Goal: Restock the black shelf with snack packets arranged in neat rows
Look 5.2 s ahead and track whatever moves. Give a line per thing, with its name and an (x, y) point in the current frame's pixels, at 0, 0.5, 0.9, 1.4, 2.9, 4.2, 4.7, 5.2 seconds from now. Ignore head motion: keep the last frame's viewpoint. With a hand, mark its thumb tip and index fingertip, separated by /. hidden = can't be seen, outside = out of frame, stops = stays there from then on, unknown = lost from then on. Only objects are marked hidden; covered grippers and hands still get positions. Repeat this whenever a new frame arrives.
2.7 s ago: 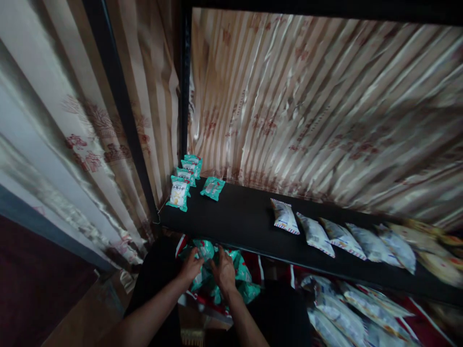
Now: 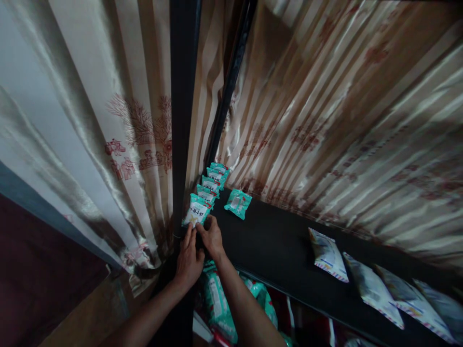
teal snack packet: (238, 203) (238, 203) (238, 203) (238, 203) (239, 204) (238, 188) stops
teal snack packet: hidden hidden (217, 296) (230, 311) hidden hidden (236, 306) hidden
left hand: (198, 250)/(197, 228) (208, 285)/(211, 268) (208, 299)/(212, 279) (218, 293)/(226, 287) (233, 217)/(234, 208) (234, 206)/(237, 191) (234, 254)/(243, 250) (233, 225)/(239, 218)
right hand: (199, 223)/(205, 216) (224, 284)/(221, 275) (219, 311)/(220, 291) (230, 323)/(232, 297) (245, 208)/(245, 208) (249, 198)/(249, 195) (262, 261)/(255, 258) (247, 202)/(247, 197)

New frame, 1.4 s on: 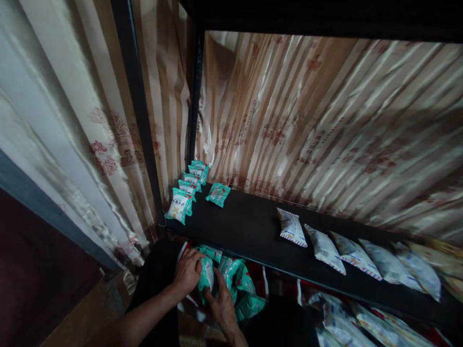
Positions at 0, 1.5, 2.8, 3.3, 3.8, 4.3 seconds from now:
teal snack packet: (218, 194) (218, 194) (217, 180) (216, 181) (216, 181) (220, 180)
left hand: (197, 263)/(205, 259) (212, 204)/(213, 197) (214, 196)/(216, 183) (211, 232)/(218, 228) (211, 211)/(216, 204) (216, 197)/(211, 187)
right hand: (210, 288)/(213, 270) (222, 196)/(223, 197) (225, 187)/(226, 185) (232, 233)/(228, 233) (223, 191)/(224, 188) (219, 187)/(219, 187)

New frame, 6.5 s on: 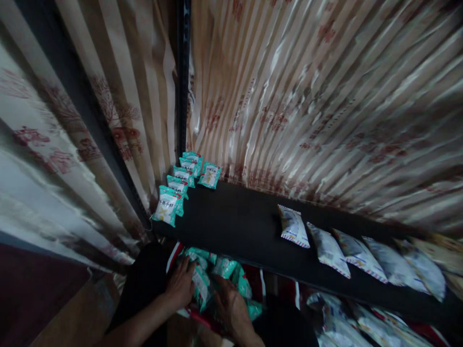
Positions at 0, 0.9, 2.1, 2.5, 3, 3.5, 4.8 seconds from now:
teal snack packet: (201, 285) (212, 280) (210, 177) (208, 174) stops
left hand: (191, 285)/(196, 264) (214, 281)/(210, 258) (204, 199)/(206, 189) (203, 195)/(203, 186) (203, 195)/(203, 183) (203, 237)/(212, 235) (191, 265)/(189, 260)
right hand: (217, 288)/(212, 276) (211, 292)/(220, 270) (211, 186)/(214, 181) (210, 183)/(217, 178) unknown

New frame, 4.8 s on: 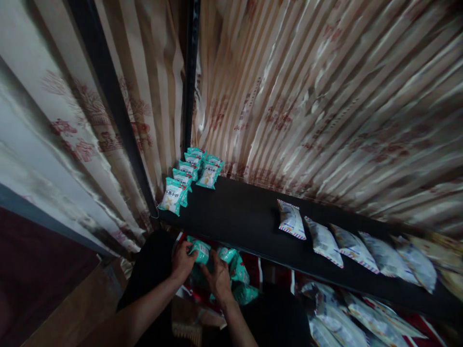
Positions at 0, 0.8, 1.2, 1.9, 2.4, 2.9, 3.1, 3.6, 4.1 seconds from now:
teal snack packet: (199, 251) (220, 243) (214, 223) (206, 177) (206, 175) (206, 179) stops
teal snack packet: hidden hidden hidden hidden hidden hidden hidden (224, 257) (206, 252)
left hand: (194, 251)/(193, 246) (204, 254)/(204, 235) (203, 236)/(203, 223) (201, 202)/(203, 189) (201, 202)/(204, 189) (209, 242)/(218, 241) (215, 269)/(221, 259) (217, 260)/(218, 252) (204, 253)/(204, 252)
right hand: (205, 264)/(209, 251) (218, 255)/(221, 242) (213, 236)/(217, 225) (208, 187)/(212, 182) (207, 186)/(214, 181) (228, 226)/(228, 222) (229, 261)/(230, 256) (221, 263)/(225, 250) (213, 261)/(214, 249)

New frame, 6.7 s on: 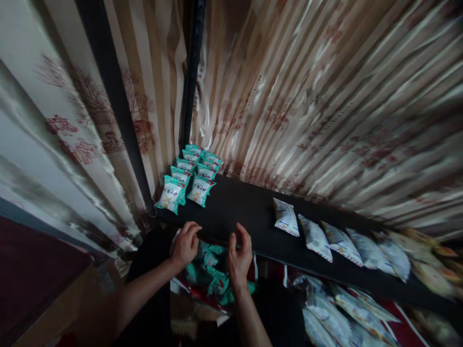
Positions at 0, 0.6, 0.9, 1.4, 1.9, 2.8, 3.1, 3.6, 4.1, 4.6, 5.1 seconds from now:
teal snack packet: hidden (230, 273) (226, 266) (220, 258) (203, 252) (207, 227) (204, 216) (197, 200) (198, 199) (195, 202) (195, 202)
left hand: (194, 237)/(203, 229) (216, 299)/(225, 286) (211, 295)/(219, 285) (216, 290)/(209, 258) (202, 261)/(199, 240) (193, 254)/(195, 229) (187, 246)/(191, 225) (182, 230)/(187, 211) (185, 226)/(190, 208) (190, 241)/(198, 228) (208, 282)/(217, 273)
right hand: (234, 234)/(236, 225) (236, 278)/(241, 265) (232, 270)/(231, 260) (219, 274)/(217, 263) (217, 262)/(221, 248) (197, 241)/(201, 233) (202, 223)/(202, 217) (198, 208)/(204, 198) (197, 207)/(208, 199) (210, 221)/(215, 213) (243, 282)/(238, 271)

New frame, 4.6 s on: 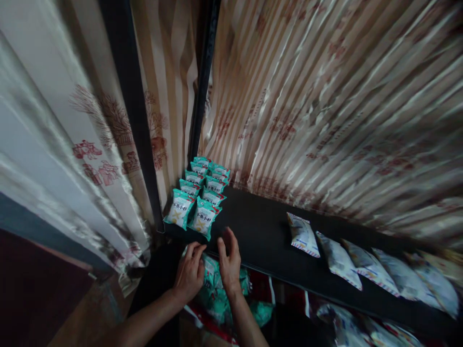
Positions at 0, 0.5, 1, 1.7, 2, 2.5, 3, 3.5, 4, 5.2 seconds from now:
teal snack packet: hidden (242, 306) (247, 304) (243, 299) (246, 276) (269, 300) (254, 286) (258, 242) (249, 190) (239, 186)
left hand: (199, 263)/(207, 247) (219, 311)/(229, 300) (232, 328)/(233, 300) (232, 292)/(221, 296) (237, 282)/(230, 274) outside/(268, 331) (240, 305)/(234, 270) (245, 256)/(242, 239) (245, 207)/(246, 198) (241, 221)/(245, 219)
right hand: (221, 240)/(226, 230) (259, 311)/(252, 297) (269, 305)/(264, 294) (265, 299)/(258, 286) (267, 296)/(265, 279) (275, 307)/(270, 290) (268, 298)/(265, 278) (257, 255)/(255, 245) (249, 198)/(251, 196) (251, 217)/(251, 209)

